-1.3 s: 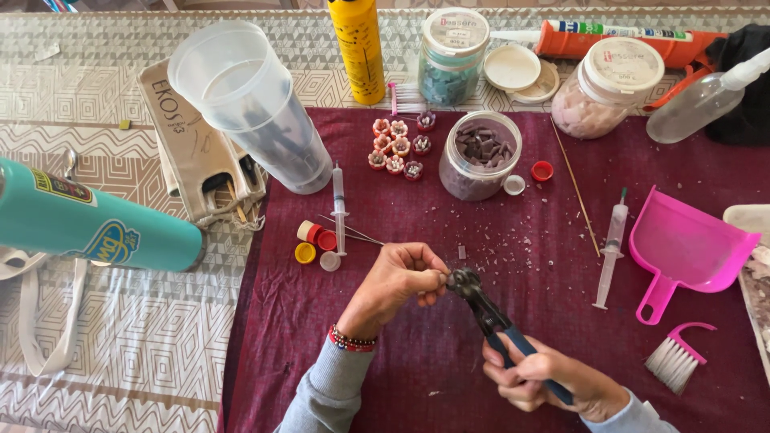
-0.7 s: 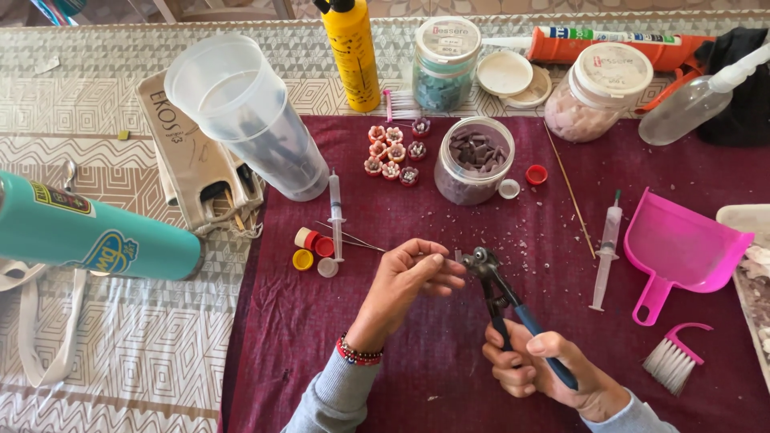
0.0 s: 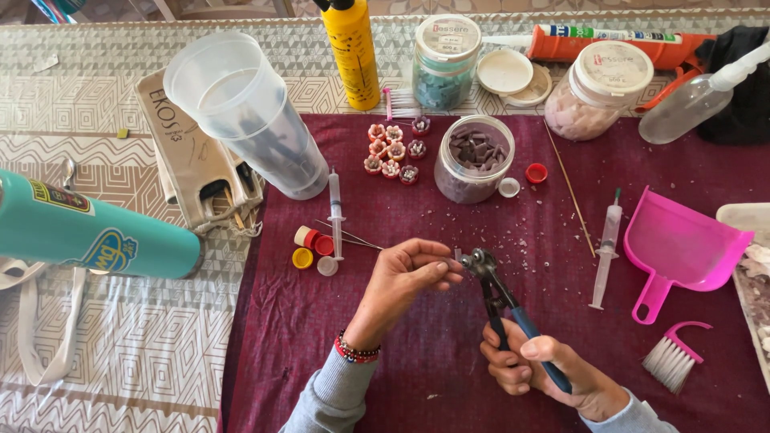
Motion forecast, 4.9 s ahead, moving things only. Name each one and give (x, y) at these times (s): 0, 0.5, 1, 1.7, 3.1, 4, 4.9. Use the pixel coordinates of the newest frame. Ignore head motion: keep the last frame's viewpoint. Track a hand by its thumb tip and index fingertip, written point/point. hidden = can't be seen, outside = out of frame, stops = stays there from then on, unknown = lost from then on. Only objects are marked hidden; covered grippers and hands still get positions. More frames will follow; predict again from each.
blue-handled tile nippers: (500, 303) (494, 319) (494, 322) (492, 317) stops
left hand: (447, 265)/(450, 255) (449, 275)/(448, 271) stops
right hand: (522, 353)/(499, 347) (510, 375)/(495, 363) (502, 372)/(503, 365) (495, 365)/(506, 360) (507, 364)/(493, 357) (508, 366)/(496, 359) (500, 364)/(495, 356)

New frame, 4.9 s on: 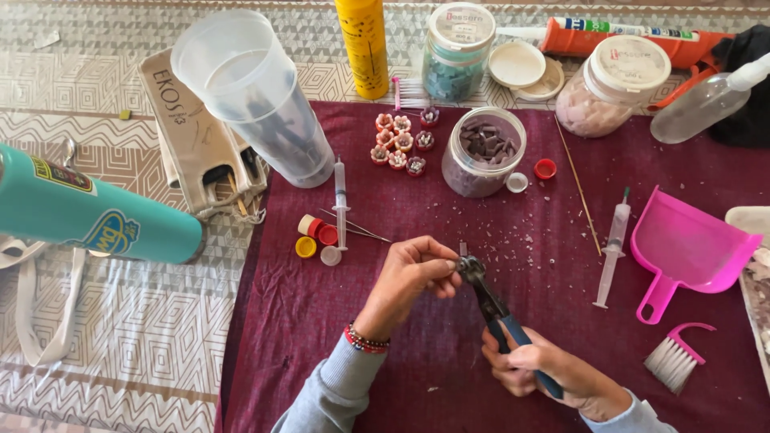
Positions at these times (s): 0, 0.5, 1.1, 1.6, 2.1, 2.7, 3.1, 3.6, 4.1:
right hand: (503, 361)/(497, 353) (509, 365)/(500, 358) (512, 365)/(499, 358) (511, 374)/(498, 360) (516, 371)/(493, 362) (519, 377)/(493, 365) (510, 377)/(498, 362) (506, 369)/(499, 359) (515, 362)/(502, 350)

